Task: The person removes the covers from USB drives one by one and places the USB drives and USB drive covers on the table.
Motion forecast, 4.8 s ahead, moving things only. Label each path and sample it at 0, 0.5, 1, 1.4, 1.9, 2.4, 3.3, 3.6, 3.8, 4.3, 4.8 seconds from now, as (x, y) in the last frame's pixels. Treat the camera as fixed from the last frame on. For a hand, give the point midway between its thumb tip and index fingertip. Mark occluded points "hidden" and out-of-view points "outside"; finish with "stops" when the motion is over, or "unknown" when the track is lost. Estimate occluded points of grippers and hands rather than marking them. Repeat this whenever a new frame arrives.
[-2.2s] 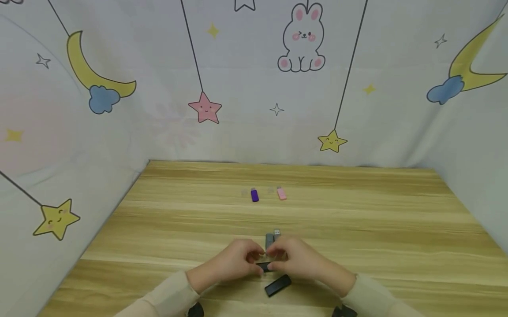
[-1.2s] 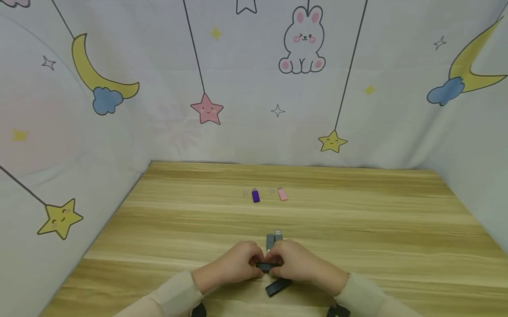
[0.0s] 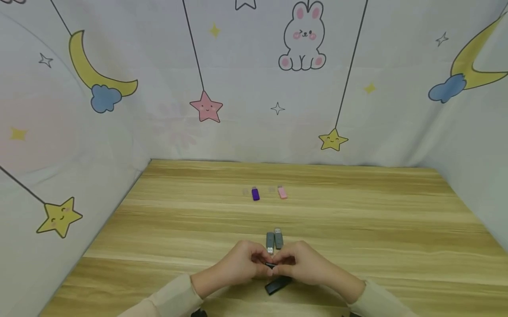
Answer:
black USB drive: (275, 265) (276, 263) (278, 264) (279, 264) (280, 265) (284, 260) (313, 203) (318, 192) (318, 186) stops
black USB cap: (268, 264) (269, 262) (272, 263) (272, 262) (273, 263) (271, 256) (287, 196) (293, 186) (295, 179) stops
left hand: (269, 267) (270, 265) (272, 266) (272, 266) (272, 265) (270, 256) (284, 198) (291, 186) (293, 180) stops
right hand: (266, 266) (268, 265) (269, 265) (271, 264) (272, 264) (274, 256) (303, 200) (306, 188) (306, 182) stops

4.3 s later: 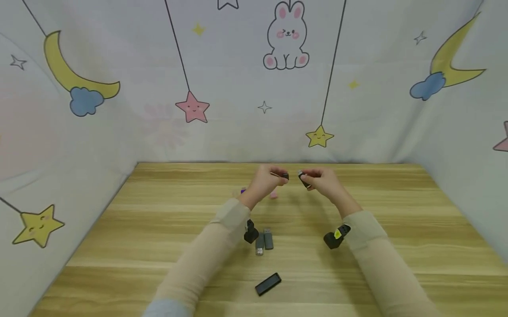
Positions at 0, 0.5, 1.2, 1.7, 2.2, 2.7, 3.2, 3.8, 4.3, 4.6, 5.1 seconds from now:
black USB drive: (305, 180) (304, 182) (301, 189) stops
black USB cap: (286, 176) (285, 177) (288, 187) stops
left hand: (284, 176) (283, 177) (285, 187) (283, 186) (284, 188) (284, 187) (282, 176) (279, 171) (268, 209) (260, 233) (260, 268)
right hand: (296, 174) (296, 177) (293, 184) (293, 186) (294, 186) (295, 186) (298, 180) (291, 183) (289, 201) (284, 222) (267, 259)

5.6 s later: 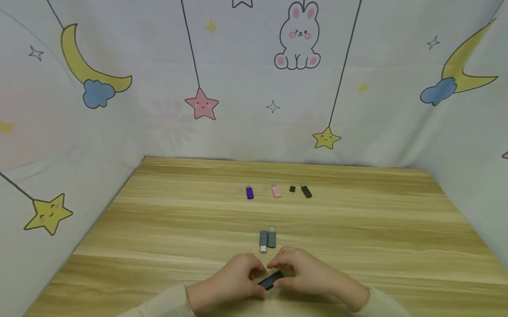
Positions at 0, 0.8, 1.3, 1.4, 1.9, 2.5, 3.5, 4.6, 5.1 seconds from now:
black USB cap: (263, 285) (262, 285) (262, 285) (262, 284) (262, 282) (262, 280) (264, 278) (263, 277) (262, 274)

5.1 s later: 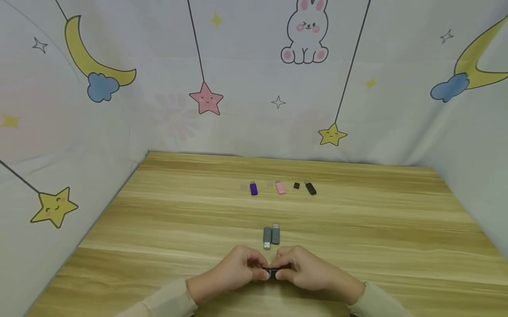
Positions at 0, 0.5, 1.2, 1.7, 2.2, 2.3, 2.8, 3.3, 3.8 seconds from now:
black USB drive: (275, 272) (277, 249) (269, 215) (264, 206) (261, 203) (260, 203) (258, 207) stops
black USB cap: (266, 270) (261, 245) (251, 214) (245, 205) (242, 202) (242, 202) (244, 204) stops
left hand: (266, 272) (260, 247) (249, 215) (242, 204) stops
right hand: (266, 273) (268, 248) (263, 214) (257, 202) (254, 198) (253, 198) (252, 202) (251, 206) (251, 207)

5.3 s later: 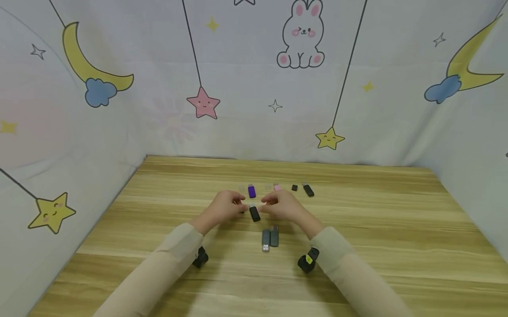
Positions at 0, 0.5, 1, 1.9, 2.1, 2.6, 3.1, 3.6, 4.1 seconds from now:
clear USB cap: (266, 249) (266, 249) (266, 249) (265, 246) (265, 247) (263, 246) (260, 245) (255, 243) (254, 242)
left hand: (243, 202) (251, 214) (260, 234) (261, 248) (260, 247) (258, 247) (255, 246) (249, 244) (247, 243)
right hand: (256, 204) (260, 211) (259, 229) (259, 235) (258, 236) (257, 237) stops

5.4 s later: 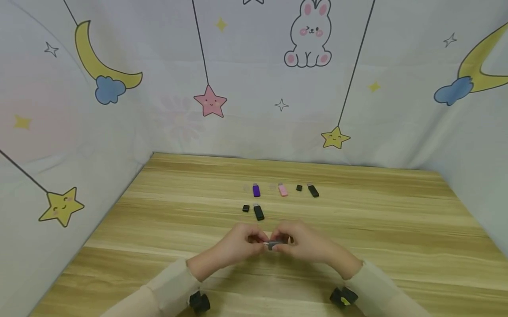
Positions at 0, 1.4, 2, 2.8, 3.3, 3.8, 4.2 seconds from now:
gray USB drive: (276, 242) (283, 259) (283, 259) (287, 225) (289, 204) (290, 195) (289, 197)
clear USB cap: (266, 243) (272, 259) (271, 258) (270, 224) (271, 201) (272, 187) (273, 187)
left hand: (263, 245) (272, 259) (272, 257) (267, 223) (269, 200) (270, 187) (270, 187)
right hand: (267, 246) (271, 258) (273, 257) (281, 223) (281, 202) (283, 191) (282, 192)

